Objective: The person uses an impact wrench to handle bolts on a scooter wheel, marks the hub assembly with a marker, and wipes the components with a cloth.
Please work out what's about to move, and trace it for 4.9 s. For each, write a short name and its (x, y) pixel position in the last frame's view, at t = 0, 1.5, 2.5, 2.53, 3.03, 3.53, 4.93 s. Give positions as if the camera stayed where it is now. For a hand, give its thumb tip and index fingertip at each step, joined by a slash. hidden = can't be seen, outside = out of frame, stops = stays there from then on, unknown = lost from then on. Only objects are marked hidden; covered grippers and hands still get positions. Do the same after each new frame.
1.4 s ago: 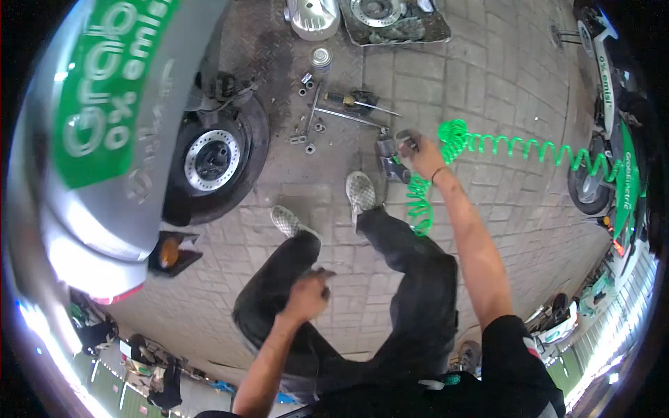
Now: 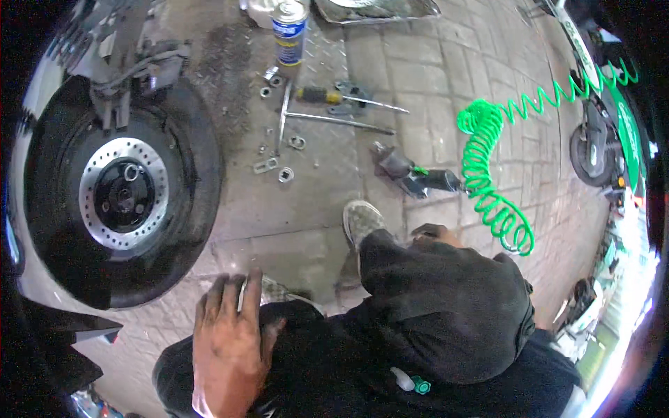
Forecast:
grey pneumatic impact wrench: (413, 178) (378, 189) (174, 169) (172, 171) (172, 172) (156, 169) (151, 149)
green coiled air hose: (481, 157) (483, 164) outside outside outside outside outside
left hand: (277, 328)/(255, 274) (247, 284)/(229, 250) (140, 181)/(186, 143) (140, 183)/(187, 146) (143, 183)/(191, 147) (135, 190)/(189, 133) (125, 286)/(117, 299)
right hand: (412, 246)/(412, 232) (386, 209)/(391, 186) (124, 164)/(129, 123) (124, 166)/(129, 124) (123, 176)/(127, 132) (112, 209)/(107, 170) (108, 111)/(121, 113)

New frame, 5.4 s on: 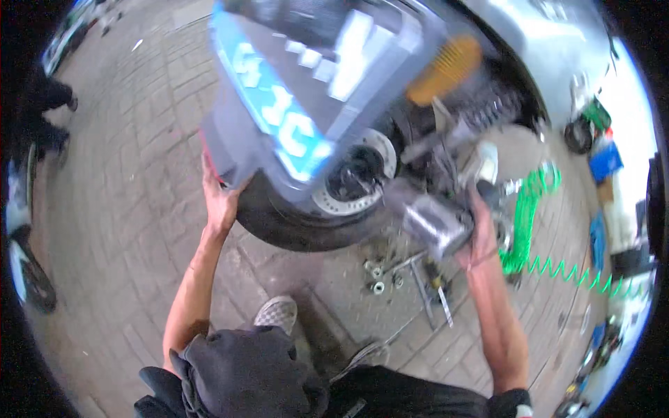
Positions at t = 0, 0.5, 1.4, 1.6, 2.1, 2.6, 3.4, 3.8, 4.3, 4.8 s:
grey pneumatic impact wrench: (437, 214) (452, 231) (440, 216) (435, 214) (435, 215) (444, 248) (397, 245) (404, 240) stops
green coiled air hose: (525, 225) (513, 202) (537, 191) (547, 188) (531, 187) (545, 205) (520, 219) (530, 201) (533, 198) (523, 202)
metal socket bit: hidden hidden hidden hidden (373, 186) (386, 214) hidden hidden hidden hidden
left hand: (239, 175)/(213, 155) (249, 169)/(218, 143) (252, 180)/(218, 156) (259, 191)/(218, 167) (377, 193)/(392, 196) (376, 208)/(397, 212) (339, 194)/(355, 197) (342, 201)/(361, 197) (347, 208)/(367, 199) (345, 201)/(362, 198)
right hand: (470, 178)/(445, 180) (476, 180)/(453, 181) (454, 183)/(452, 179) (450, 180)/(449, 175) (445, 184)/(438, 178) (454, 219)/(452, 209) (406, 215)/(407, 206) (405, 205)/(411, 197) (389, 208)/(404, 197) (390, 215)/(407, 201)

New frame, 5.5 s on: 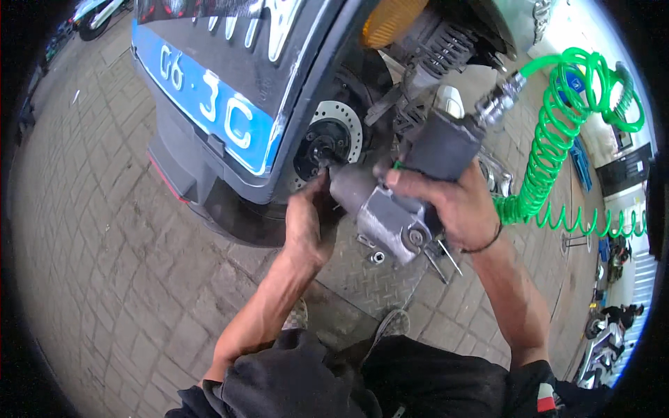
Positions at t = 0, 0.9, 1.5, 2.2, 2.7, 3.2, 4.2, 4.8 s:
grey pneumatic impact wrench: (397, 204) (396, 183) (413, 177) (407, 176) (403, 170) (334, 135) (438, 315) (446, 315)
green coiled air hose: (549, 146) (540, 133) (507, 139) (524, 123) (516, 127) (523, 153) (537, 299) (545, 319)
left hand: (323, 172)/(343, 170) (313, 151)/(327, 158) (319, 143)/(330, 152) (314, 153)/(328, 162) (310, 146)/(329, 152) (294, 156)/(304, 146) (405, 253)/(408, 257) (410, 256)/(415, 262)
right hand: (394, 179)/(406, 161) (394, 146)/(391, 130) (429, 117)/(413, 120) (424, 99)/(416, 101) (422, 100)/(411, 102) (384, 96)/(396, 102) (458, 325)/(462, 318) (459, 330)/(467, 324)

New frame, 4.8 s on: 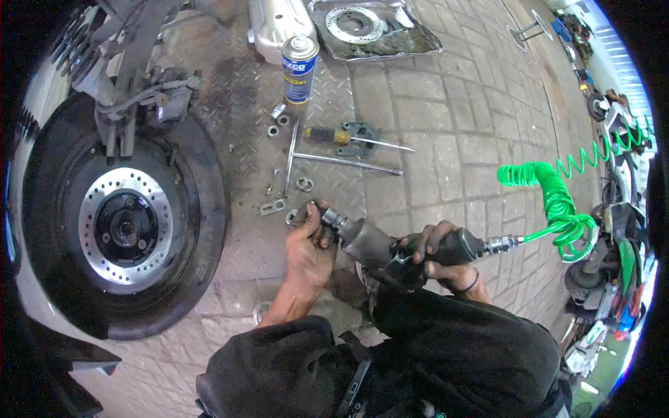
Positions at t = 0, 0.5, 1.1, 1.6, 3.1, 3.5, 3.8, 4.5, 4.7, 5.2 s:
grey pneumatic impact wrench: (395, 256) (385, 258) (415, 232) (434, 217) stops
green coiled air hose: (554, 193) (515, 178) (519, 208) (517, 162) stops
metal socket bit: (328, 215) hidden hidden (335, 204) stops
white and yellow paint marker: hidden hidden hidden hidden hidden outside (299, 259) (238, 248) (435, 57) (241, 223)
green marker cap: hidden hidden hidden outside hidden outside (317, 208) (221, 266) (381, 56) (244, 253)
left hand: (307, 206)/(320, 206) (255, 187)/(265, 178) (316, 216)/(315, 215) (338, 241)/(330, 236) (321, 255)/(311, 248) (315, 256)/(309, 253) (288, 272)/(293, 247) (227, 267)/(235, 253) (242, 266)/(247, 252) (235, 275)/(215, 253)
right hand: (422, 271)/(432, 250) (406, 269)/(412, 251) (428, 239)/(434, 226) (470, 344)/(447, 312) outside (490, 414)/outside (318, 209)/(322, 182) (255, 257)/(233, 238) (269, 205)/(256, 175) (256, 217)/(260, 202)

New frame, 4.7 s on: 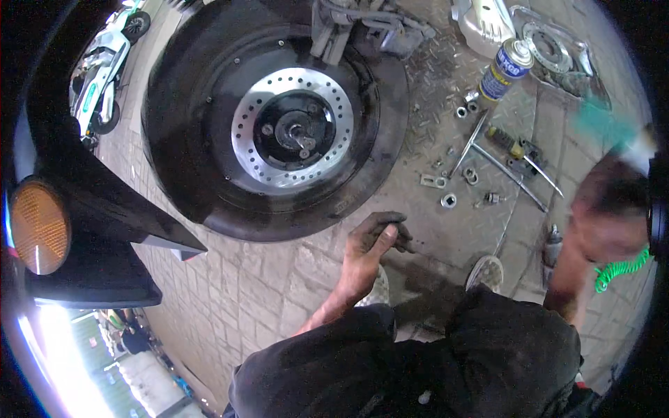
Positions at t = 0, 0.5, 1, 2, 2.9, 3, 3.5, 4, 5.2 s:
white and yellow paint marker: (632, 149) (426, 187) (423, 196) (356, 128) (352, 127) (322, 136) (316, 135) (329, 132) (319, 132)
green marker cap: (601, 122) (411, 214) (396, 241) (369, 249) stops
left hand: (396, 225)/(401, 214) (385, 229)/(373, 201) (394, 248)/(398, 247) (358, 249)/(377, 260) (359, 251)/(376, 264) stops
right hand: (481, 187)/(479, 156) (446, 190)/(450, 177) (386, 227)/(404, 218) (328, 130)/(333, 113) (324, 130)/(328, 113) (302, 143)/(303, 125) (297, 142)/(296, 128) (304, 139)/(308, 124) (295, 138)/(305, 126)

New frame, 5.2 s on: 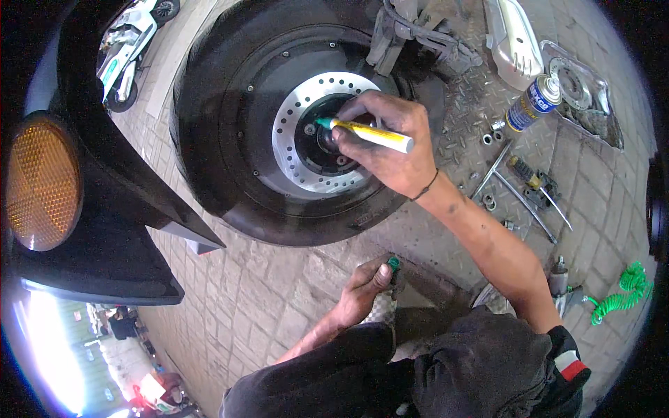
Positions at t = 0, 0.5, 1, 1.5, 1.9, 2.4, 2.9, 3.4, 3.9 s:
white and yellow paint marker: (368, 134) (370, 154) (412, 166) (413, 194) (401, 184) (440, 234) (452, 236) (429, 239) (356, 265)
green marker cap: (393, 264) (393, 264) (391, 266) (383, 279) (384, 283) (410, 269) (442, 261) (418, 270) (360, 293)
dirty grey cloth: (596, 124) (596, 124) (596, 124) (596, 124) (596, 124) (596, 124) (598, 123) (626, 130) (298, 142)
left hand: (384, 266)/(399, 276) (384, 267)/(403, 270) (380, 271)/(399, 274) (383, 285)/(394, 293) (385, 289)/(395, 291) (413, 279)/(415, 260) (445, 272)/(445, 259) (422, 280)/(423, 267) (366, 301)/(370, 290)
right hand: (342, 137)/(354, 126) (351, 158)/(348, 140) (386, 172)/(387, 155) (392, 197)/(404, 172) (387, 185)/(392, 171) (421, 256)/(436, 232) (584, 122)/(595, 119) (628, 130)/(631, 127) (324, 170)/(320, 156)

